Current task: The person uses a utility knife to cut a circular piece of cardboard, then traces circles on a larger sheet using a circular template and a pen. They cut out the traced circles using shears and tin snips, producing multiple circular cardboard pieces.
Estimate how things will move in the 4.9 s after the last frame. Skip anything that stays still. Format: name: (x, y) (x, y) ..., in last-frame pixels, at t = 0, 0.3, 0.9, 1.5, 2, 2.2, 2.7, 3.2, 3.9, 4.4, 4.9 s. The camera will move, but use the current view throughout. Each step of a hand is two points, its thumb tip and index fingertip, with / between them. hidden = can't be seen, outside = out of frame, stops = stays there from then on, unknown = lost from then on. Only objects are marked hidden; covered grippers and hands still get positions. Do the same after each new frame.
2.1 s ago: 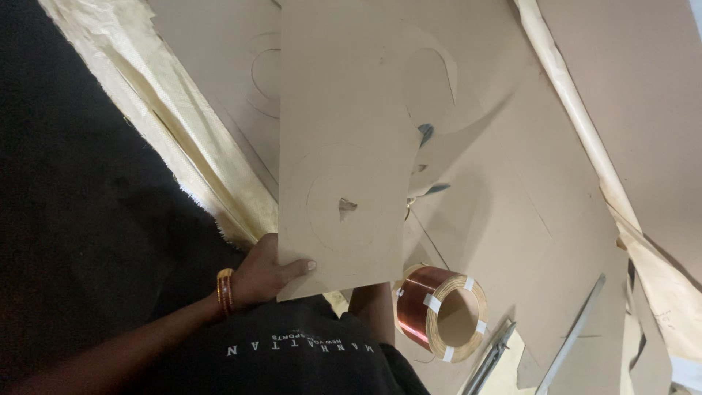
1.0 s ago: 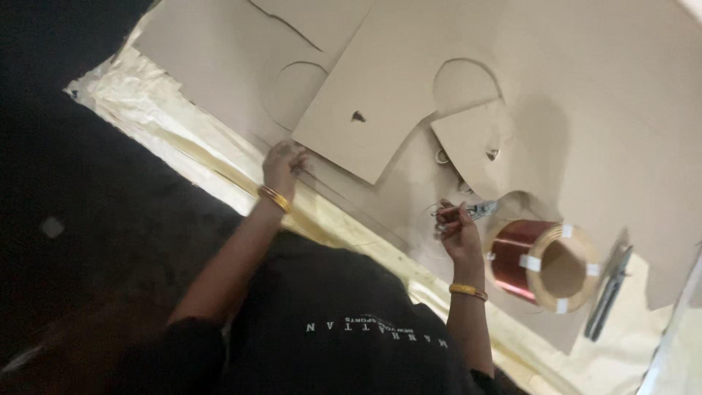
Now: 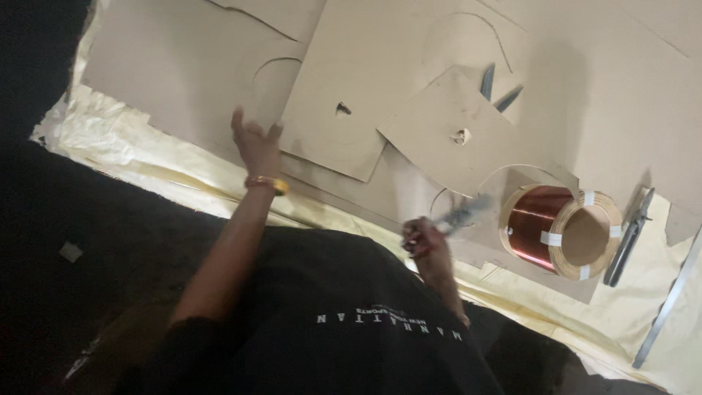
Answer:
large cardboard sheet with traced circles and center hole: (358, 82) (359, 73) (317, 21) (373, 60) (381, 75) (378, 77) (378, 88) (378, 93) (389, 107) (400, 120) (397, 125)
red-handled tin snips: (452, 221) (430, 188) (488, 188) (412, 192) (413, 211) (408, 209) (414, 213) (418, 216) (429, 217) (439, 215) (441, 210)
left hand: (282, 123)/(236, 106) (305, 148)/(304, 149) (271, 122)/(266, 111) (302, 157)/(321, 146) (299, 169)/(317, 165) (297, 175)/(311, 169) (288, 192)/(307, 187) (287, 206)/(308, 199) (292, 218)/(311, 212) (298, 223)/(313, 217) (296, 224)/(305, 216)
right hand: (424, 219)/(409, 226) (414, 201)/(408, 196) (466, 207)/(458, 206) (396, 218)/(382, 201) (391, 234)/(383, 236) (389, 235)/(381, 238) (396, 235)/(387, 240) (397, 238)/(391, 242) (411, 240)/(404, 252) (417, 238)/(415, 254) (421, 232)/(415, 249)

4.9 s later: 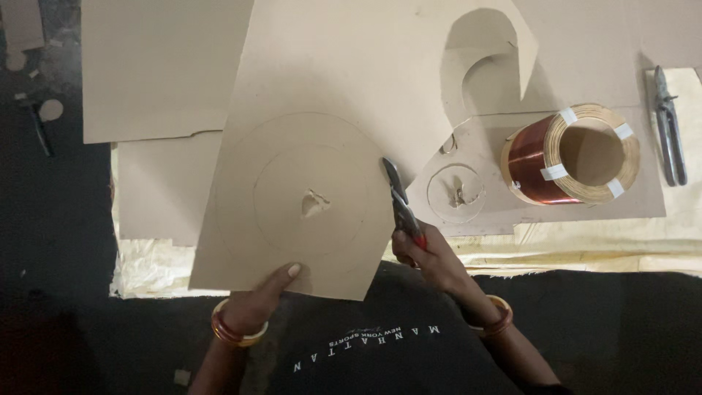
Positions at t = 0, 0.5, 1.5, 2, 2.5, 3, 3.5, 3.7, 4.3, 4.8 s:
large cardboard sheet with traced circles and center hole: (324, 159) (303, 157) (321, 160) (329, 161) (320, 155) (273, 92) (297, 114) (292, 122) (300, 148) (344, 183)
red-handled tin snips: (403, 205) (386, 198) (391, 205) (395, 199) (391, 186) (356, 151) (378, 160) (375, 162) (378, 198) (412, 257)
left hand: (292, 275)/(297, 266) (273, 274)/(275, 264) (272, 281)/(273, 268) (276, 280)/(275, 266) (257, 264)/(260, 240) (337, 195)/(346, 200) (325, 211)/(321, 197) (324, 215)/(319, 200) (316, 247)/(316, 232) (325, 264)/(332, 255)
right hand: (393, 233)/(400, 250) (377, 225)/(384, 238) (383, 230)/(387, 241) (387, 224)/(395, 235) (384, 214)/(391, 226) (347, 190)/(345, 210) (373, 196)/(362, 209) (365, 195)/(363, 209) (361, 229)/(356, 239) (392, 280)/(384, 295)

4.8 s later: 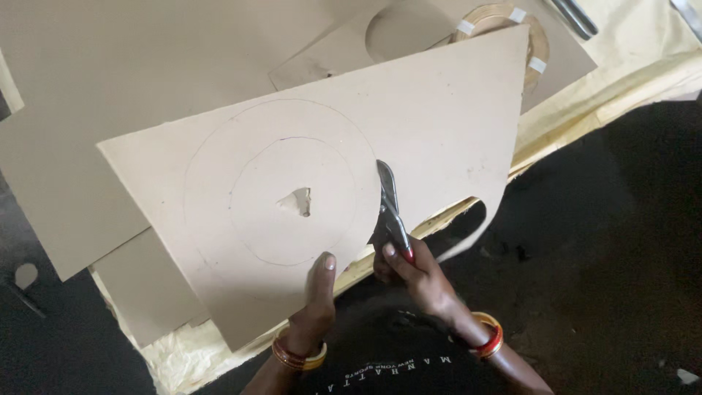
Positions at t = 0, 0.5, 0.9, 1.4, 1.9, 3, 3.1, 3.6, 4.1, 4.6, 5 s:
large cardboard sheet with traced circles and center hole: (307, 187) (411, 205) (481, 224) (518, 238) (515, 244) (541, 282) (536, 282) (533, 290) (522, 300) (528, 306) (527, 314)
red-handled tin snips: (392, 214) (511, 241) (585, 256) (619, 261) (635, 269) (638, 276) (646, 282) (636, 275) (624, 280) (623, 284) (616, 284)
left hand: (328, 265)/(332, 255) (413, 299)/(421, 283) (483, 318)/(489, 302) (522, 324)/(521, 305) (516, 326)/(504, 313) (546, 368)/(521, 334) (541, 368)/(514, 333) (539, 379)/(505, 332) (527, 380)/(490, 331) (525, 377)/(494, 335) (523, 381)/(493, 341)
right hand: (385, 242)/(386, 259) (502, 267)/(491, 280) (579, 288)/(563, 295) (612, 289)/(594, 295) (635, 304)/(614, 294) (633, 311)/(623, 302) (644, 318)/(627, 298) (646, 316)/(630, 285) (641, 318)/(620, 283) (634, 321)/(620, 298) (634, 323)/(610, 295)

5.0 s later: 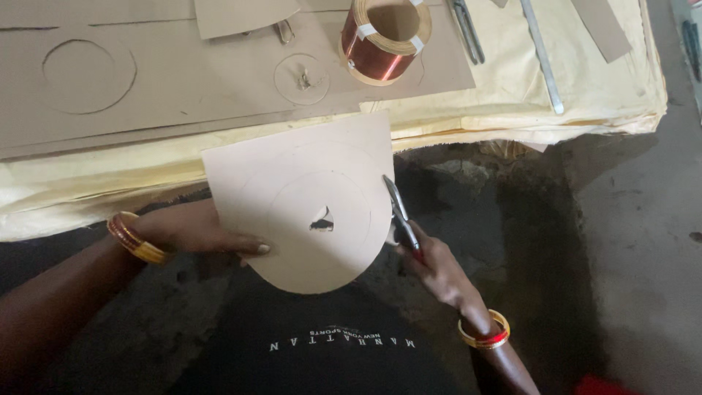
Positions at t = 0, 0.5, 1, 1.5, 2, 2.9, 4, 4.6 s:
large cardboard sheet with traced circles and center hole: (308, 204) (310, 223) (310, 226) (307, 137) (279, 146) (271, 160) (278, 175) (295, 182)
red-handled tin snips: (400, 215) (397, 221) (396, 220) (376, 189) (357, 202) (357, 212) (364, 216) (377, 215)
left hand: (273, 250)/(276, 231) (268, 255)/(260, 253) (273, 244)/(270, 230) (250, 201)/(276, 151) (299, 222)/(303, 204) (286, 240)/(285, 225) (282, 248)/(281, 242) (288, 255)/(286, 246)
right hand: (400, 249)/(396, 228) (392, 257)/(392, 224) (394, 254)/(394, 226) (357, 217)/(356, 230) (338, 232)/(335, 243) (347, 245)/(340, 247) (355, 246)/(353, 247) (370, 248)/(367, 248)

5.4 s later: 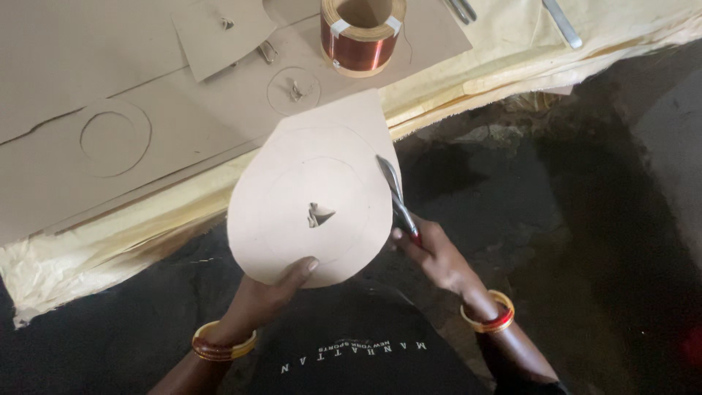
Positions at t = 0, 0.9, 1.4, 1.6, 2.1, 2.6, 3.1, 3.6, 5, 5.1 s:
large cardboard sheet with traced circles and center hole: (315, 197) (321, 206) (326, 213) (326, 212) (326, 219) (332, 229) (337, 240) (340, 241) (158, 163) (144, 129)
red-handled tin snips: (398, 200) (410, 197) (416, 194) (417, 194) (423, 197) (422, 196) (420, 202) (419, 192) (460, 200) (438, 202)
left hand: (312, 266)/(308, 254) (312, 269)/(307, 248) (311, 272)/(306, 238) (308, 265)/(309, 235) (302, 265)/(303, 231) (299, 268)/(306, 222) (303, 274)/(303, 240) (302, 276)/(309, 257) (154, 183)/(158, 180) (141, 148)/(146, 149)
right hand: (399, 237)/(397, 242) (411, 229)/(403, 208) (416, 230)/(418, 198) (416, 230)/(415, 193) (422, 232)/(418, 200) (429, 232)/(421, 207) (430, 236)/(423, 212) (429, 226)/(423, 186) (444, 217)/(435, 215) (431, 216)/(420, 216)

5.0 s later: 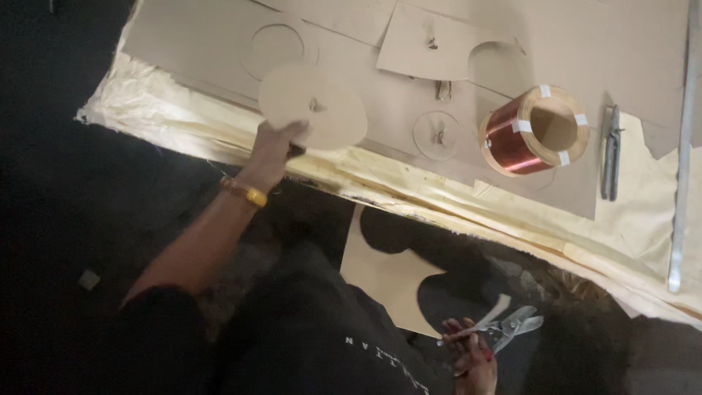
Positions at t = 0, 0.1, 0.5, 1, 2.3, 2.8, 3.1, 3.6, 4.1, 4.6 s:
large cardboard sheet with traced circles and center hole: (314, 105) (323, 70) (353, 31) (353, 31) (353, 31) (353, 31) (353, 31) hidden hidden hidden
red-handled tin snips: (499, 329) (480, 314) (449, 273) (433, 249) (464, 257) (452, 278) (451, 282) (438, 276) (432, 260) (443, 264)
smaller cardboard piece with curved cutout and center hole: (430, 44) (430, 44) (430, 44) (439, 29) (432, 143) (454, 147) (455, 154) (440, 151) (448, 137) (447, 141)
left hand: (305, 122)/(305, 119) (316, 85)/(314, 86) (363, 113)/(364, 111) (421, 61)/(421, 37) (389, 213)/(393, 207) (412, 232)/(428, 230) (406, 239)/(420, 236) (397, 242)/(407, 239) (395, 220)/(412, 223) (393, 224)/(416, 225)
right hand: (476, 331)/(466, 320) (466, 321)/(453, 310) (447, 274)/(430, 262) (434, 249)/(419, 240) (441, 274)/(426, 270) (429, 293)/(414, 290) (427, 299)/(414, 294) (415, 292)/(403, 294) (410, 278)/(396, 279) (422, 275)/(405, 276)

